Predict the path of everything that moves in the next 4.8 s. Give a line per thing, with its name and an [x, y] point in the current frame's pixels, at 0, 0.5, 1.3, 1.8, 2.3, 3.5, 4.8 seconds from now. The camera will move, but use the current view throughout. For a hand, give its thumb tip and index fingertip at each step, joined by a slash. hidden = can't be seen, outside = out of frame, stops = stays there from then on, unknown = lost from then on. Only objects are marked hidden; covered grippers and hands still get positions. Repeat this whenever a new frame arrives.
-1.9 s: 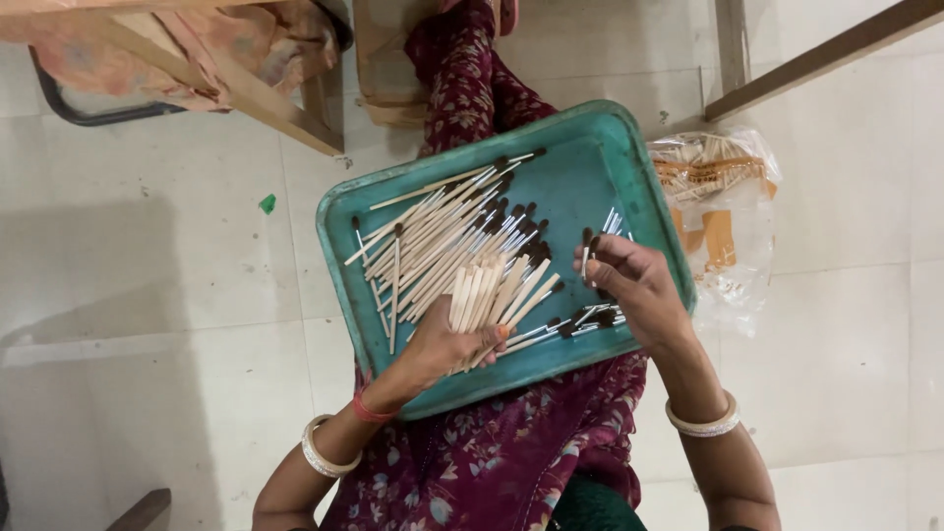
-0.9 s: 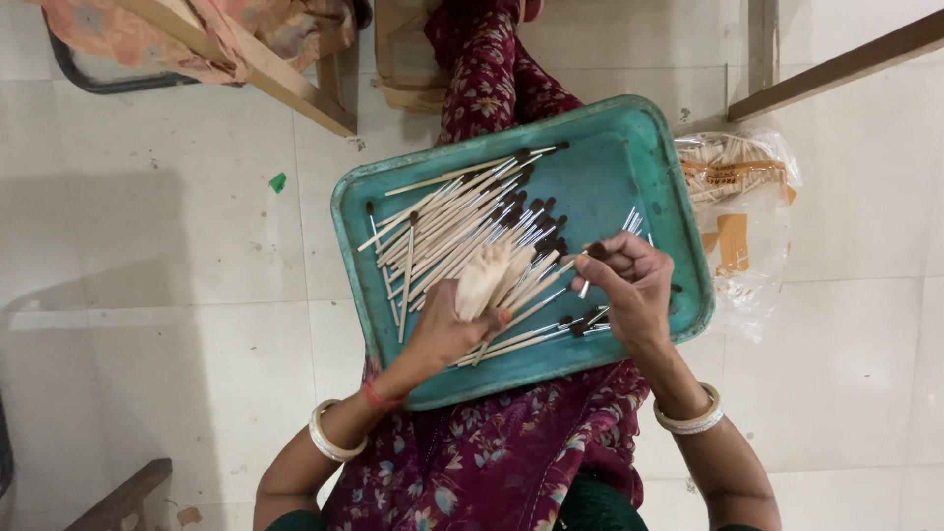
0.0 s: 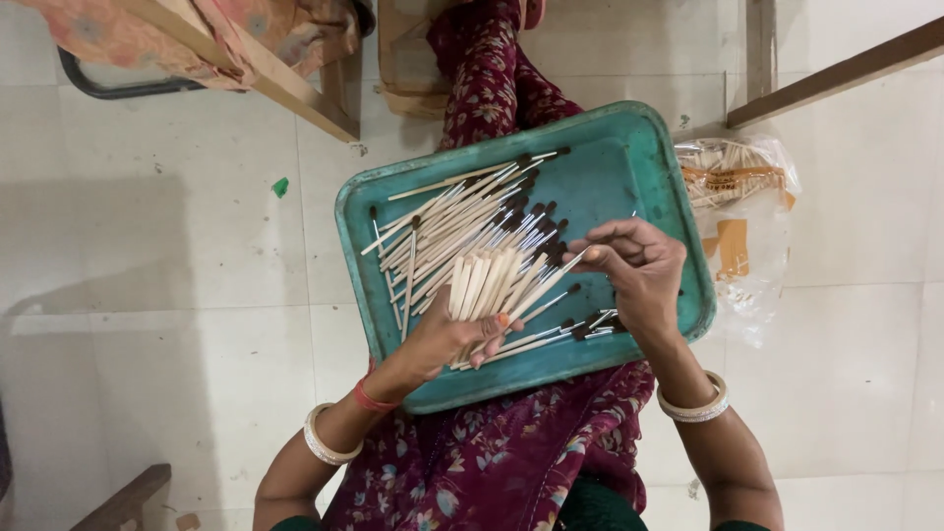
bundle of wooden brush handles: [484, 291] [454, 278] [499, 304] [502, 309] [502, 311] [505, 301] [465, 272]
left hand: [507, 313]/[514, 299] [465, 294]/[466, 262] [520, 330]/[524, 332] [525, 335]/[528, 325] [514, 341]/[521, 325] [533, 326]/[535, 330] [472, 292]/[480, 265]
right hand: [591, 242]/[592, 235] [613, 247]/[618, 218] [620, 272]/[616, 264] [607, 269]/[605, 263] [604, 280]/[608, 284] [622, 279]/[623, 268] [657, 247]/[641, 222]

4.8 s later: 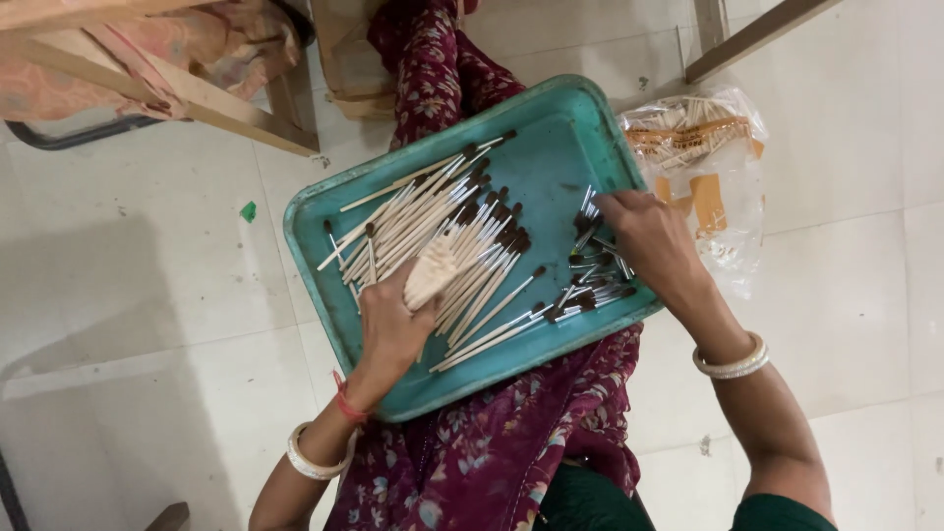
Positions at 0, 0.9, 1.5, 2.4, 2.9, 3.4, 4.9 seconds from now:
bundle of wooden brush handles: [429, 276] [472, 303] [467, 302] [457, 296] [460, 293] [448, 304] [468, 299]
small bunch of metal brush tips: [587, 209] [582, 256] [572, 261] [547, 255] [551, 262] hidden hidden
left hand: [439, 294]/[443, 266] [498, 325]/[502, 316] [494, 325]/[496, 312] [485, 310]/[498, 321] [488, 319]/[497, 317] [444, 321]/[435, 279] [451, 322]/[455, 278]
right hand: [618, 224]/[599, 201] [593, 250]/[595, 238] [571, 253]/[576, 247] [555, 241]/[557, 234] [550, 253]/[555, 250] [551, 224]/[551, 203] [542, 244]/[544, 232]

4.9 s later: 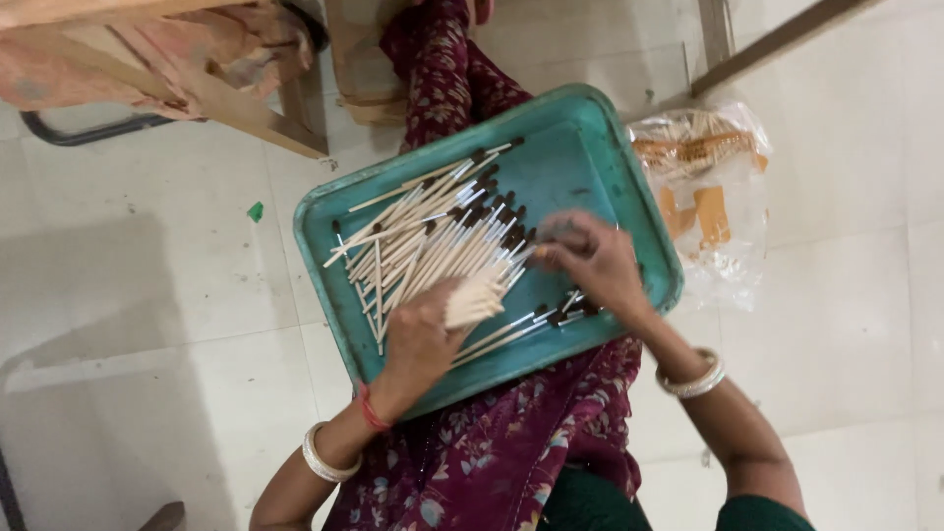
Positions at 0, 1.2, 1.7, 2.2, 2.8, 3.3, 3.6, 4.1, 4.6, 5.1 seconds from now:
bundle of wooden brush handles: [472, 301] [469, 307] [476, 309] [481, 315] [455, 289] [472, 299] [472, 299] [446, 290] [467, 300] [485, 317]
left hand: [455, 324]/[459, 280] [487, 330]/[497, 324] [496, 335]/[505, 332] [461, 339]/[475, 299] [479, 306]/[489, 311] [498, 321]/[507, 332] [492, 325]/[503, 313] [453, 303]/[452, 279] [493, 318]/[500, 318] [493, 329]/[500, 316]
right hand: [547, 247]/[549, 235] [587, 260]/[588, 249] [566, 256]/[555, 257] [551, 252]/[544, 247] [588, 248]/[586, 237] [581, 262]/[569, 258] [572, 267]/[559, 262] [559, 255]/[561, 232] [561, 255]/[557, 247] [552, 267]/[550, 262]

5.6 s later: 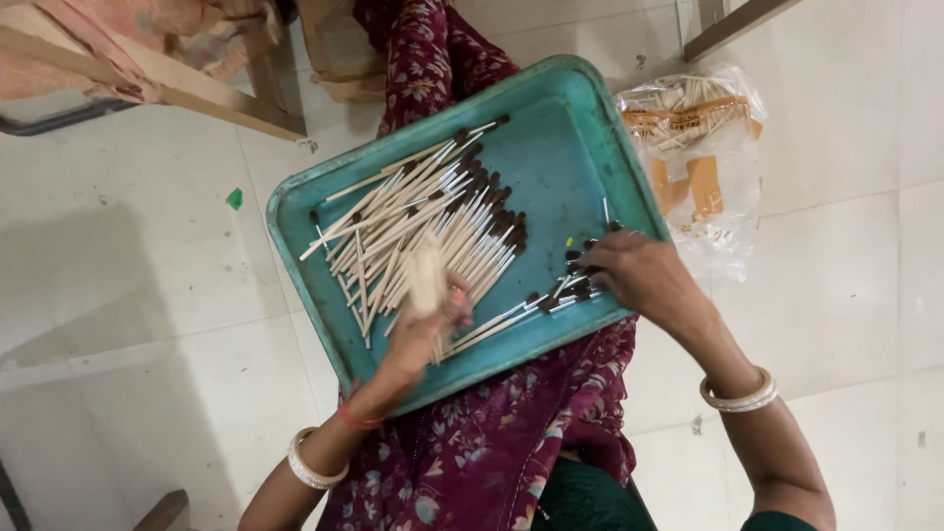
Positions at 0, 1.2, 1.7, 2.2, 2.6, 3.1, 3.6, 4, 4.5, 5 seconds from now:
bundle of wooden brush handles: [428, 286] [483, 300] [443, 277] [463, 281] [474, 292] [451, 271] [447, 279] [478, 283] [453, 256] [479, 289]
single wooden brush handle: hidden hidden hidden [507, 275] [507, 275] [507, 275] [561, 265] hidden hidden hidden
left hand: [459, 301]/[464, 289] [500, 320]/[506, 323] [441, 296]/[438, 269] [476, 298]/[495, 308] [492, 309]/[506, 326] [436, 300]/[436, 268] [467, 282]/[490, 292] [495, 295]/[507, 295] [466, 272]/[490, 267] [496, 306]/[509, 320]
right hand: [602, 270]/[590, 256] [559, 265]/[548, 265] [556, 260]/[563, 253] [562, 236]/[557, 231] [555, 236]/[549, 233] [542, 251]/[528, 231] [584, 277]/[567, 267] [517, 319]/[498, 311] [566, 298]/[569, 298] [567, 258]/[563, 249]

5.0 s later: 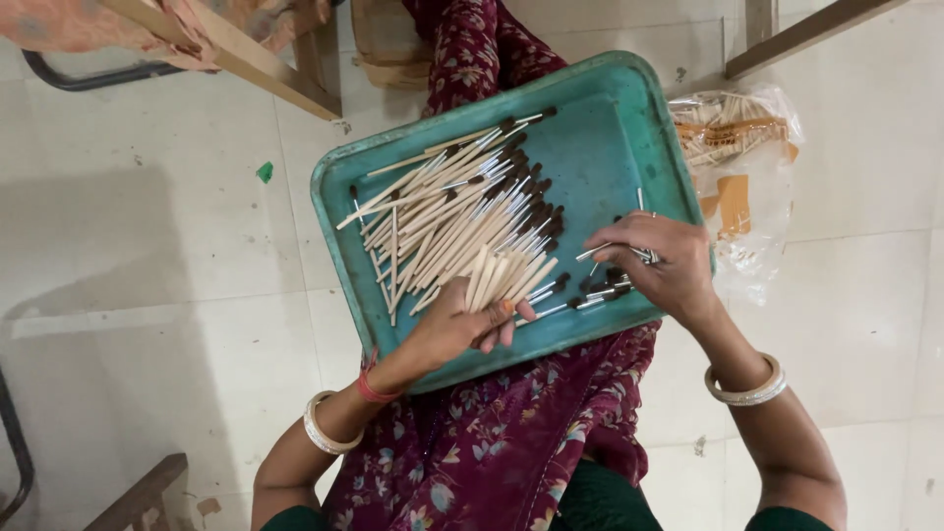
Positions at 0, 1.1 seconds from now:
bundle of wooden brush handles: [499, 282] [422, 203]
left hand: [515, 301]/[526, 316] [443, 234]/[447, 208]
right hand: [592, 258]/[588, 248] [531, 320]/[526, 299]

